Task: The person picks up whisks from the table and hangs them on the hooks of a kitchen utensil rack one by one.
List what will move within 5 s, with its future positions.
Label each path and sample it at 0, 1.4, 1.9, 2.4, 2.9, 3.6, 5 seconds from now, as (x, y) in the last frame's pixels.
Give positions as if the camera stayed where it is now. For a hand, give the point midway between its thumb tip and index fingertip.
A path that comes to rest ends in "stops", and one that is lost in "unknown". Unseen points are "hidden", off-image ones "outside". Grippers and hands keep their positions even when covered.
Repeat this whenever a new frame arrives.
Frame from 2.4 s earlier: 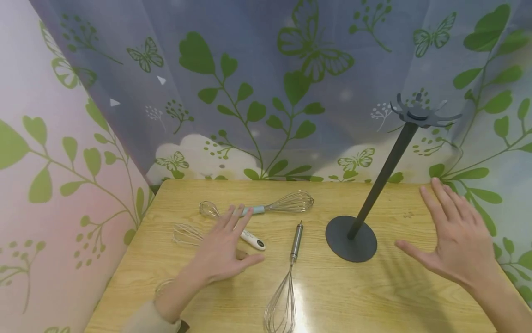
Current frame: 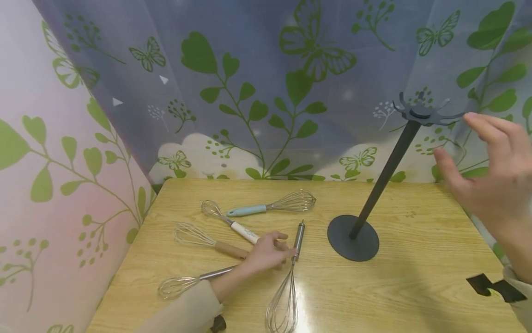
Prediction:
large steel whisk: (292, 272) (291, 272) (292, 271) (293, 271) (297, 269) (303, 262) (326, 259)
left hand: (292, 241) (297, 246) (298, 246) (298, 247) (301, 243) (307, 233) (330, 230)
right hand: (448, 133) (444, 116) stops

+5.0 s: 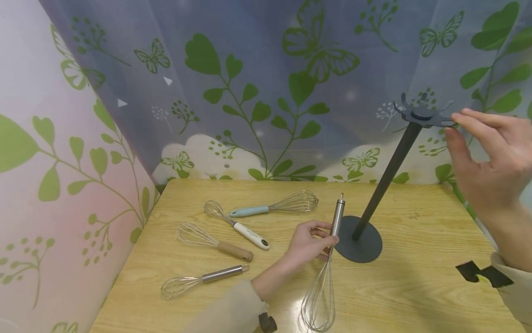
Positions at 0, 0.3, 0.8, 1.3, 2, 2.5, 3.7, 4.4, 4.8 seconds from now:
large steel whisk: (328, 260) (336, 259) (350, 254) (356, 248) (368, 238) (375, 232) (387, 221) (394, 213) (396, 208)
left hand: (333, 231) (339, 230) (353, 225) (361, 221) (372, 214) (377, 210) (388, 199) (393, 193) (394, 190)

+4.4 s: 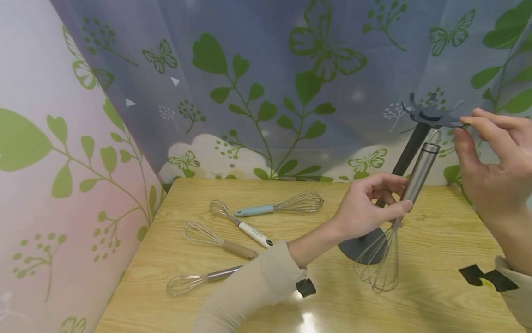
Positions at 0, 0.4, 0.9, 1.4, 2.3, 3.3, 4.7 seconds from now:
large steel whisk: (401, 215) (403, 210) (404, 206) (404, 203) (400, 195) (398, 189) (394, 186)
left hand: (400, 195) (401, 192) (403, 188) (402, 187) (399, 182) (397, 177) (396, 148)

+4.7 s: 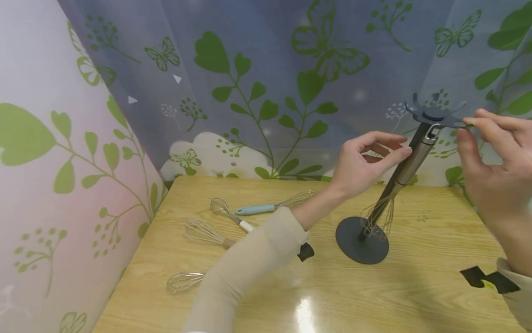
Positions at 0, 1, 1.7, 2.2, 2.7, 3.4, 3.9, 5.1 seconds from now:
left hand: (399, 149) (398, 118) (404, 112) (402, 113) (399, 116) (393, 116) (390, 117) (379, 119)
right hand: (459, 121) (458, 123) (458, 125) (457, 123) (455, 122) (449, 116) (445, 117) (442, 112)

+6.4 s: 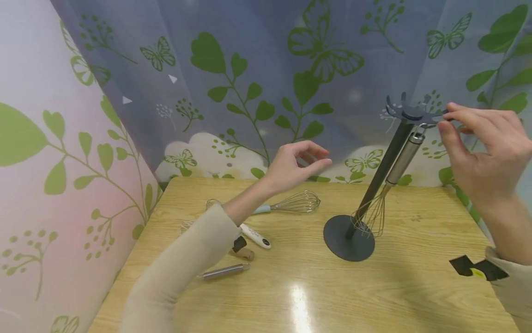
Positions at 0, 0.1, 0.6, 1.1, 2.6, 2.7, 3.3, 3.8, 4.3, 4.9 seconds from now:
left hand: (325, 161) (323, 163) (311, 175) (297, 191) (267, 217) (266, 219) (262, 225) (262, 231) (262, 233) (261, 235)

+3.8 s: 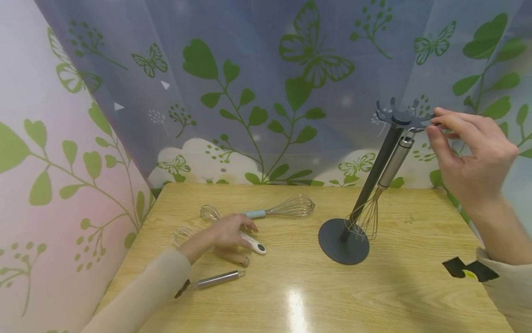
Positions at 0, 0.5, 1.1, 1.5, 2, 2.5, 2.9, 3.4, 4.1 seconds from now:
white-handled whisk: (234, 230) (234, 230) (235, 230) (234, 230) (236, 230) (237, 229) (241, 230) (248, 229) (258, 227)
left hand: (256, 236) (257, 239) (256, 241) (256, 243) (259, 241) (263, 236) (267, 233) (273, 229) (282, 224)

